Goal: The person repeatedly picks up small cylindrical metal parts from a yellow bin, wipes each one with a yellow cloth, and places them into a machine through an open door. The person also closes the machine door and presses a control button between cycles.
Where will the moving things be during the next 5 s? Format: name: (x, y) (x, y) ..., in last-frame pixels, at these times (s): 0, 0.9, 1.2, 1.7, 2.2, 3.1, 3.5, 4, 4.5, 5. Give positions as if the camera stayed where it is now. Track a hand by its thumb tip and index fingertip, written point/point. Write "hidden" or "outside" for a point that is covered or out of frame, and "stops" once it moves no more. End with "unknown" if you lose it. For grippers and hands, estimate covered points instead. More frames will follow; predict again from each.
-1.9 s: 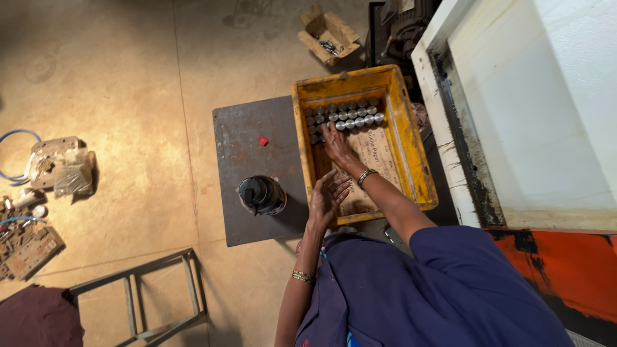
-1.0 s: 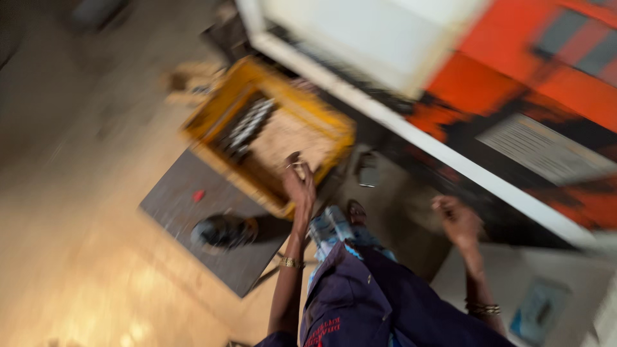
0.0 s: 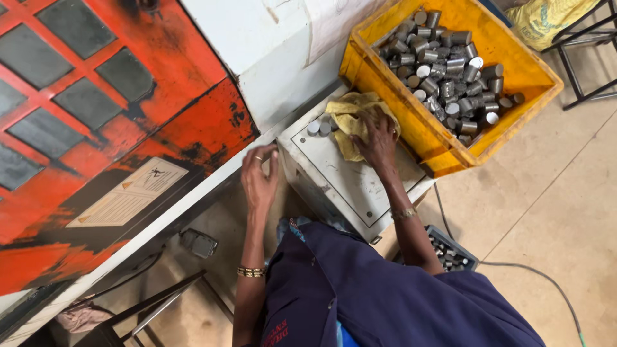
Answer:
yellow cloth: (355, 120) (370, 166) (370, 166) (370, 166) (370, 166) (327, 158) (307, 171) (275, 140) (313, 148) (331, 128)
small steel cylinder blank: hidden hidden hidden (499, 103) (371, 124) (322, 139) (297, 151) (288, 139) (314, 131) (336, 118)
left hand: (272, 153)/(270, 148) (318, 152)/(318, 149) (328, 153)/(329, 150) (333, 157)/(333, 154) (348, 140)/(357, 135) (333, 149)/(326, 132) (304, 160)/(294, 147) (290, 146)/(277, 131) (325, 137)/(306, 118) (341, 129)/(324, 120)
right hand: (352, 139)/(360, 117) (388, 157)/(395, 149) (501, 122)/(507, 115) (473, 127)/(478, 118) (376, 131)/(383, 114) (339, 138)/(323, 136) (295, 145)/(279, 143) (304, 132)/(285, 131) (321, 111)/(303, 116) (347, 102)/(324, 107)

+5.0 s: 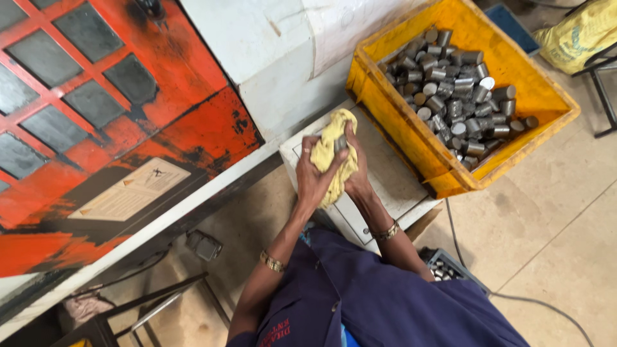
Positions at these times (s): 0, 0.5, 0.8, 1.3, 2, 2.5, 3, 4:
yellow cloth: (333, 154) (331, 153) (341, 158) (318, 165) (406, 161) (379, 193) (399, 200) (399, 200)
orange sliding machine door with grid window: (94, 118) (94, 118) (94, 118) (94, 118) (94, 118) (94, 118) outside outside
small steel cylinder blank: (340, 144) (322, 142) (329, 155) (326, 160) (321, 166) (310, 165) stops
left hand: (344, 155)/(327, 145) (326, 158)/(314, 132) (316, 157)/(321, 137) (298, 159)/(314, 155) (331, 171)/(320, 159) (288, 140)/(276, 132) outside outside
right hand: (352, 128)/(329, 131) (334, 143)/(325, 134) (340, 146)/(339, 136) (308, 180)/(311, 162) (406, 155)/(410, 151) (375, 178)/(388, 161) (301, 199)/(309, 188) (166, 209)/(164, 195)

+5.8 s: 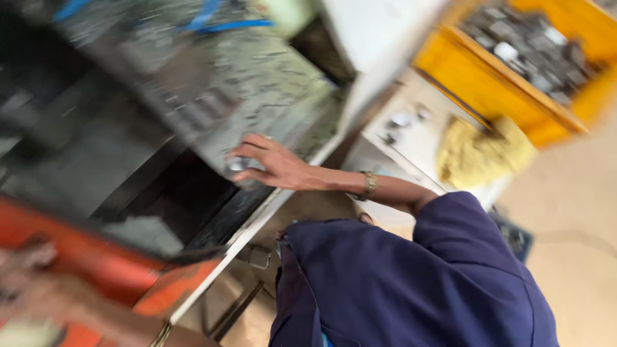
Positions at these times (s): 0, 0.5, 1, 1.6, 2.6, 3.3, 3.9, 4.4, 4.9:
orange sliding machine door with grid window: (72, 280) hidden hidden outside outside outside outside outside (39, 273)
small steel cylinder blank: (390, 137) (390, 137) (378, 134) (154, 137) (2, 73) (9, 74) outside outside hidden
shiny machined steel cylinder: (237, 165) (445, 148) (432, 141) stops
right hand: (243, 176)/(235, 155) (429, 152)/(446, 137) (380, 134)/(380, 130) (152, 135)/(145, 124) (8, 64)/outside (14, 66)/(5, 62) (4, 69)/outside (52, 117)/(45, 107) (356, 45)/(357, 32)

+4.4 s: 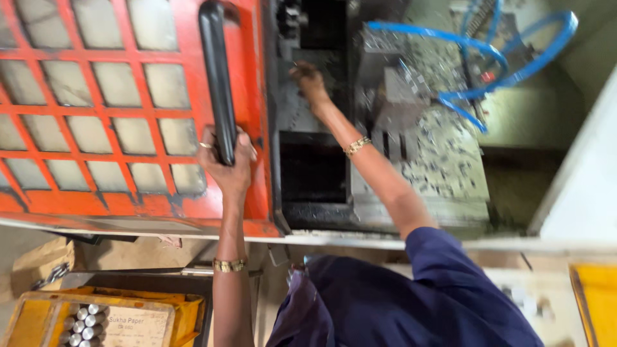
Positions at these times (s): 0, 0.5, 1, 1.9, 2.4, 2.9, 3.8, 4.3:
yellow cloth: outside outside outside outside outside outside (591, 346) (550, 297)
orange sliding machine door with grid window: (125, 120) (200, 145) (246, 133) (332, 124) (345, 141) (370, 169) stops
shiny machined steel cylinder: outside outside outside outside outside outside (526, 335) (521, 329)
left hand: (243, 132)/(236, 135) (248, 105)/(229, 88) (294, 98)/(282, 83) (488, 106)/(466, 67) (491, 116)/(474, 83) (557, 285)/(530, 237) outside/(567, 341) (541, 286)/(531, 261)
right hand: (293, 73)/(296, 65) (562, 220)/(573, 212) outside (502, 278)/(510, 269) outside outside outside/(610, 338) (512, 334)/(518, 323)

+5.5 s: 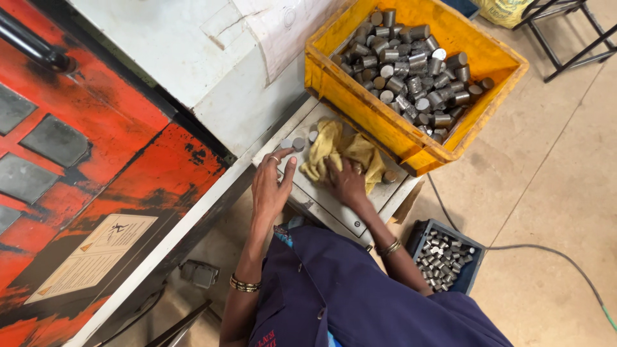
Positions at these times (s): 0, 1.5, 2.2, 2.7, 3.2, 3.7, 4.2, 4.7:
yellow cloth: (342, 156) (326, 181) (326, 181) (327, 177) (350, 177) (280, 192) (255, 240) (253, 236)
small steel cylinder blank: hidden hidden (386, 36) (388, 24) (292, 123) (287, 194) (237, 223) (235, 221)
left hand: (293, 159)/(291, 152) (362, 62)/(359, 58) (395, 36)/(385, 32) (398, 30)/(385, 14) (302, 126)/(289, 113) (283, 204)/(275, 189) (236, 228)/(224, 199) (245, 250)/(215, 216)
right hand: (323, 175)/(328, 157) (333, 176)/(342, 180) (334, 176)/(340, 183) (333, 182)/(336, 172) (387, 172)/(369, 160) (292, 204)/(291, 179) (264, 205)/(233, 201) (253, 207)/(252, 190)

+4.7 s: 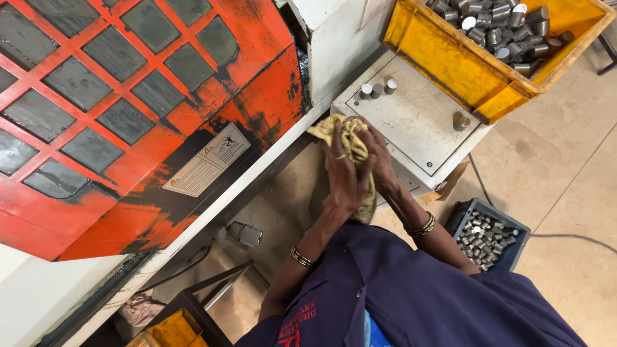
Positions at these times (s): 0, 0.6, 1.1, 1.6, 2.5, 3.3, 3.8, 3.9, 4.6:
yellow cloth: (353, 159) (350, 159) (357, 157) (350, 151) (344, 125) (340, 177) (346, 176) stops
small steel cylinder blank: (347, 138) (344, 137) (362, 137) (336, 138) (312, 143) (329, 148) (330, 146) (322, 145) (344, 142)
left hand: (365, 154)/(338, 126) (338, 125)/(343, 127) (359, 151)/(342, 137) (342, 144)/(332, 124) (326, 152)/(314, 130) (342, 154)/(329, 129) (341, 154)/(324, 132) (325, 147)/(315, 131) (352, 149)/(347, 129)
right hand: (360, 131)/(353, 122) (358, 139)/(350, 125) (372, 119)/(358, 112) (352, 134)/(345, 116) (365, 105)/(344, 108) (343, 128)/(327, 128) (336, 128)/(336, 122) (329, 132)/(321, 128) (348, 133)/(335, 137)

